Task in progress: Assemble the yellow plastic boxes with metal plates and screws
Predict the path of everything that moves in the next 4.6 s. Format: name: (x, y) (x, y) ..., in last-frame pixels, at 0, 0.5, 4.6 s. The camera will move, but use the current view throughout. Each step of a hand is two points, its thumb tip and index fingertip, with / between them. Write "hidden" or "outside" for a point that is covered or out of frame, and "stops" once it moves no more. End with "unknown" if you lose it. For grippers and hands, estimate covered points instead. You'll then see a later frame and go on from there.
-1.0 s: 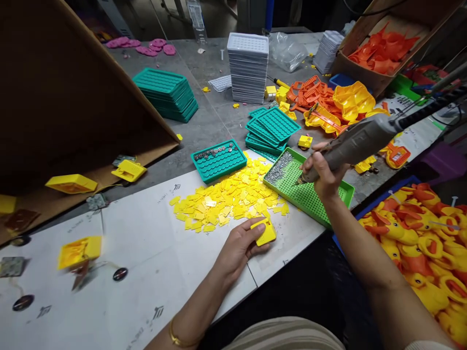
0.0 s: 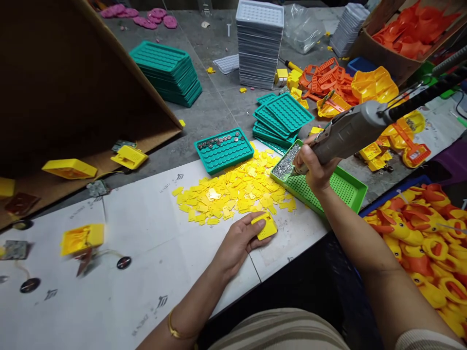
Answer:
yellow plastic box: (82, 238) (82, 238) (128, 228)
small square circuit board: (85, 262) (85, 262) (121, 263)
left hand: (265, 220)/(265, 214) (269, 225)/(268, 218) (124, 239)/(134, 232)
right hand: (302, 144)/(307, 146) (303, 146)/(308, 139) (238, 265)/(231, 232)

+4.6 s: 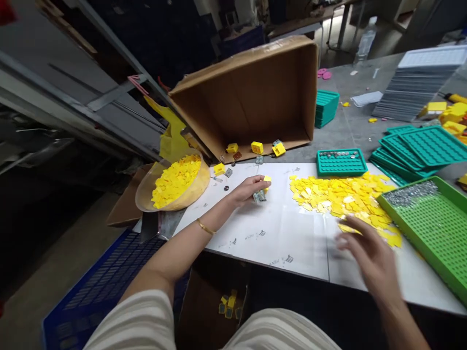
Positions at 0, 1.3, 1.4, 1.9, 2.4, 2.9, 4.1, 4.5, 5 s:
yellow plastic box: (266, 182) (309, 228) (308, 230) (320, 234) (335, 248) (337, 250) (334, 265) (331, 264) (335, 277)
small square circuit board: (259, 196) (329, 235) (327, 235) (341, 242) (350, 242) (349, 240) (359, 262) stops
small round black speaker: hidden hidden hidden (361, 248) (340, 252) hidden hidden hidden (331, 283)
left hand: (272, 183)/(271, 185) (323, 239)/(319, 224) (324, 238)/(317, 230) (318, 218)/(331, 235) (338, 238)/(345, 253) (339, 254)/(346, 245) (344, 277)/(346, 267) (343, 274)/(344, 263) (353, 283)/(352, 283)
right hand: (330, 235)/(331, 212) (348, 253)/(340, 248) (350, 254)/(341, 248) (362, 252)/(360, 245) (342, 257)/(341, 249) (340, 262)/(338, 261) (355, 266)/(350, 256) (362, 263)/(353, 254) (363, 261)/(359, 244)

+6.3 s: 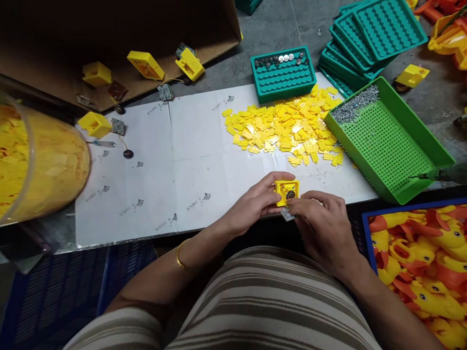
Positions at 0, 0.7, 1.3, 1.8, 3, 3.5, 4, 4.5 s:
yellow plastic box: (287, 192) (289, 197) (289, 198) (283, 189) (283, 203) (281, 198) (278, 194) (284, 184)
small square circuit board: (287, 213) (287, 220) (290, 213) (293, 207) (282, 210) (281, 202) (279, 198) (285, 192)
left hand: (285, 195)/(294, 180) (287, 207)/(296, 187) (288, 208)/(298, 190) (286, 201)/(290, 181) (287, 216)/(295, 195) (287, 205)/(294, 187) (287, 198)/(288, 179) (279, 183)/(292, 172)
right hand: (298, 217)/(289, 214) (297, 224)/(287, 217) (303, 215)/(298, 211) (297, 219)/(297, 216) (293, 213)/(284, 210) (290, 201)/(286, 197) (287, 198)/(285, 199) (294, 193)/(291, 190)

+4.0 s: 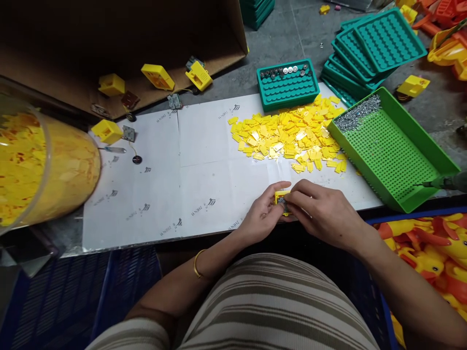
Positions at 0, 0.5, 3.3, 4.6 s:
yellow plastic box: (282, 200) (289, 191) (297, 184) (326, 187)
gray electric screwdriver: (453, 182) (453, 182) outside outside
small square circuit board: (284, 204) (289, 199) (297, 184) (326, 187)
left hand: (292, 205)/(292, 185) (284, 190)/(296, 179) (301, 179)/(304, 175) (335, 182)/(328, 181)
right hand: (291, 205)/(290, 206) (298, 200)/(295, 197) outside (429, 67)/(423, 65)

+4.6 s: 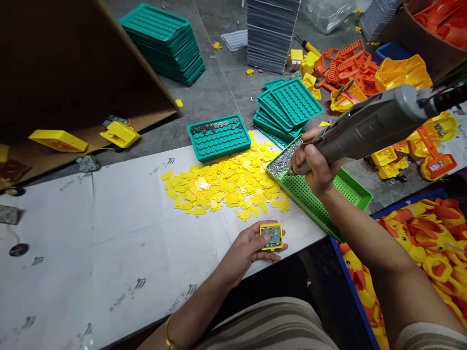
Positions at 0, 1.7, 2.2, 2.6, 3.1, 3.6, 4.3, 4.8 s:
yellow plastic box: (271, 236) (268, 236) (249, 230) (231, 231) (220, 238) (218, 234) (191, 207) (183, 204)
gray electric screwdriver: (365, 128) (350, 221) (394, 196) (378, 206) stops
small square circuit board: (271, 236) (268, 236) (250, 233) hidden hidden hidden hidden hidden
left hand: (276, 234)/(276, 226) (274, 229)/(276, 227) (238, 219)/(255, 212) (230, 232)/(239, 214) (219, 248)/(231, 220) (217, 243)/(229, 216) (189, 208)/(196, 193) (181, 201)/(192, 190)
right hand: (307, 146)/(307, 140) (272, 266)/(284, 245) (376, 209)/(380, 191) unknown

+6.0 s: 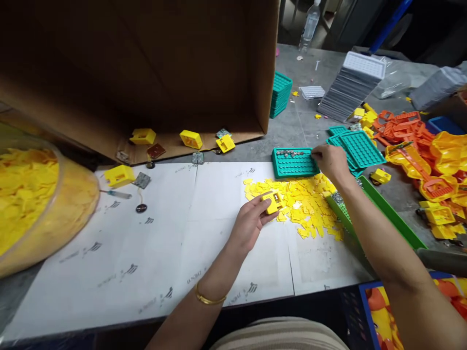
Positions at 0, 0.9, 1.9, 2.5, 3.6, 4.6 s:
left hand: (270, 200)/(273, 197) (280, 206)/(281, 198) (262, 194)/(266, 183) (270, 199)/(271, 188) (272, 203)/(267, 190) (279, 204)/(275, 197)
right hand: (313, 157)/(308, 156) (284, 209)/(284, 212) (274, 201)/(273, 196) (280, 204)/(278, 199) (288, 215)/(287, 218) (285, 212)/(282, 210)

